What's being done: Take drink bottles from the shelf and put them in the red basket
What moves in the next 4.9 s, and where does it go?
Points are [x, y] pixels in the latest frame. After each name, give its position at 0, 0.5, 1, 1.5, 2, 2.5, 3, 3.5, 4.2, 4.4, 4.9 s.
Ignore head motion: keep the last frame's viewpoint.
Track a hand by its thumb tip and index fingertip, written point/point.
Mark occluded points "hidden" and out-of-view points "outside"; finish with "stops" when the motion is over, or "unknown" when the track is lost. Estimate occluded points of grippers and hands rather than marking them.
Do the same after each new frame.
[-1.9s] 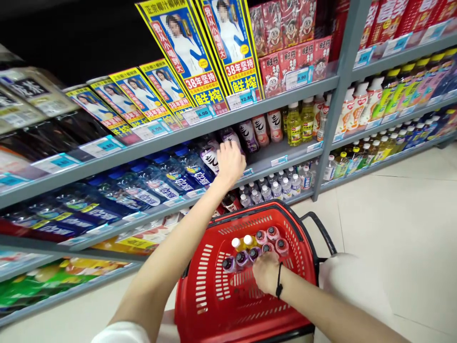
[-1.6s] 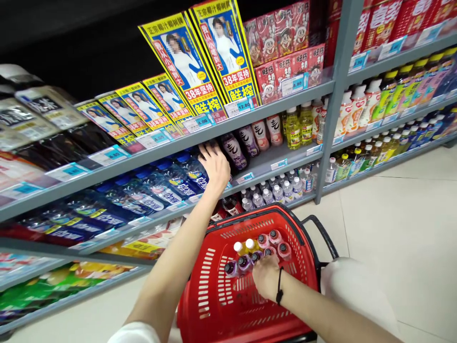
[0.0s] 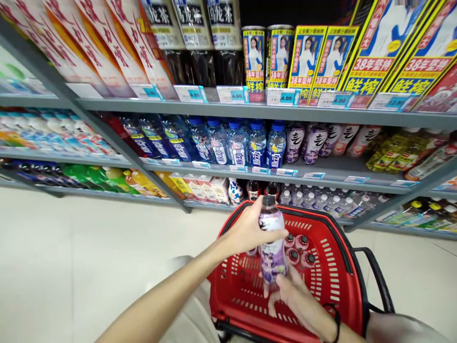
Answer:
left hand: [285, 236]/[276, 208] [284, 239]/[283, 201] [281, 236]/[281, 205] [278, 229]/[277, 203] [274, 214]/[270, 204] [272, 215]/[270, 205] [273, 220]/[272, 213] [266, 226]/[270, 221] [272, 222]/[273, 221] [268, 228]/[270, 225] [268, 225]/[271, 224]
right hand: [279, 270]/[269, 260] [291, 266]/[274, 289] [287, 270]/[273, 287] [292, 265]/[275, 277] [291, 262]/[276, 262] [287, 271]/[286, 245] [284, 269]/[295, 242] [293, 265]/[277, 272] [285, 274]/[299, 243] [299, 257]/[279, 258] [288, 272]/[287, 245]

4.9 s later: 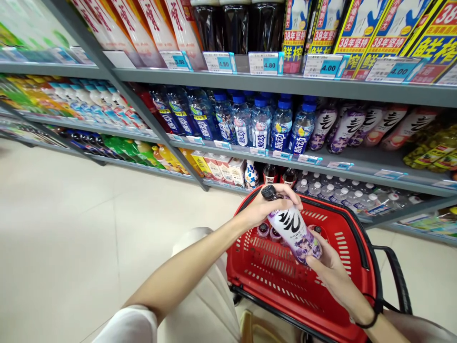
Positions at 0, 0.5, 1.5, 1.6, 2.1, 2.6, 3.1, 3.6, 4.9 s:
purple and white drink bottle with black cap: [293, 228] [295, 228] [291, 232] [288, 233] [292, 226] [300, 238] [278, 259] [290, 253] [286, 252]
left hand: [293, 207]/[295, 206] [294, 206]/[295, 206] [293, 209]/[301, 211] [288, 208]/[304, 204] [291, 204]/[304, 198] unknown
right hand: [305, 254]/[303, 230] [303, 254]/[307, 228] [296, 262]/[298, 228] [304, 260]/[294, 234] [296, 256]/[303, 231] [308, 259]/[314, 242] [315, 271]/[317, 259] [318, 267]/[319, 257] [315, 263]/[315, 256]

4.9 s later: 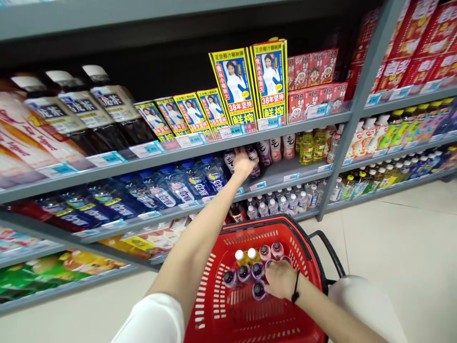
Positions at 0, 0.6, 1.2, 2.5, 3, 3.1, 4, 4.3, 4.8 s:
purple and white drink bottle with black cap: [253, 164] [251, 223] [241, 256] [239, 265] [232, 262] [233, 261] [216, 269] [220, 262] [225, 259]
left hand: [257, 158]/[244, 147] [235, 212]/[229, 198] [214, 242]/[226, 222] [222, 242]/[226, 241] [215, 236]/[223, 234] [216, 236]/[223, 232] [195, 238]/[210, 237] [197, 237]/[209, 235] [205, 247]/[217, 235]
right hand: [264, 286]/[267, 278] [266, 225]/[258, 237] [251, 248]/[240, 283] [242, 264]/[236, 290] [236, 287]/[237, 266] [234, 288]/[239, 263] [232, 289]/[222, 298] [236, 280]/[236, 281] [232, 287]/[237, 276]

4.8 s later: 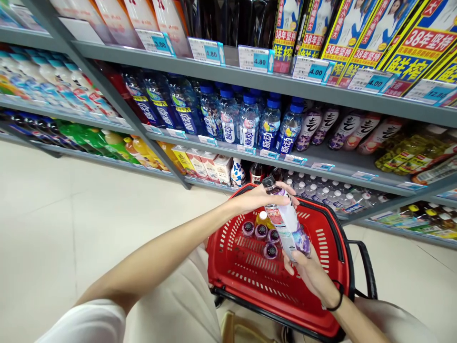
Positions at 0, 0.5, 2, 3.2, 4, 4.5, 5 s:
right hand: [291, 251]/[287, 241] [297, 245]/[283, 234] [284, 248]/[295, 225] [287, 250]/[284, 229] stops

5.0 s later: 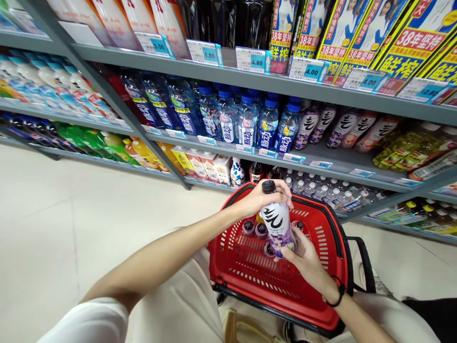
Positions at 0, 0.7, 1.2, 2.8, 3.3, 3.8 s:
purple and white drink bottle with black cap: [278, 222] [281, 222] [276, 228] hidden [258, 245] [258, 245]
right hand: [281, 246]/[281, 225] [280, 246]/[287, 225] [293, 247]/[276, 241] [297, 258]/[300, 252] [294, 257]/[297, 251] [295, 257]/[296, 250]

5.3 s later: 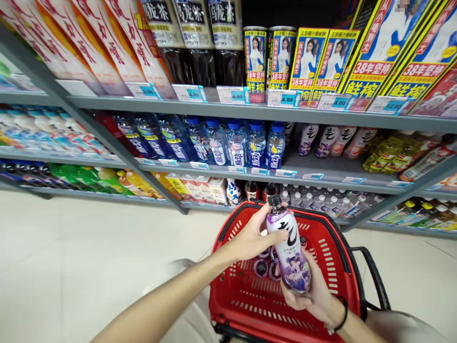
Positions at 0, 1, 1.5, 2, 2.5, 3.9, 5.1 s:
purple and white drink bottle with black cap: [288, 248] [289, 254] [286, 252] [281, 241] [279, 239] [275, 236] [271, 237]
left hand: [292, 235]/[288, 209] [295, 241]/[288, 211] [291, 233]/[283, 211] [280, 216]/[277, 205] [276, 214]/[275, 208] [261, 197]/[269, 206] [251, 199]/[264, 209]
right hand: [300, 248]/[279, 282] [304, 258]/[281, 282] [302, 257]/[285, 288] [300, 260]/[284, 268] [294, 266]/[284, 250] [292, 267]/[290, 242] [293, 269]/[287, 251]

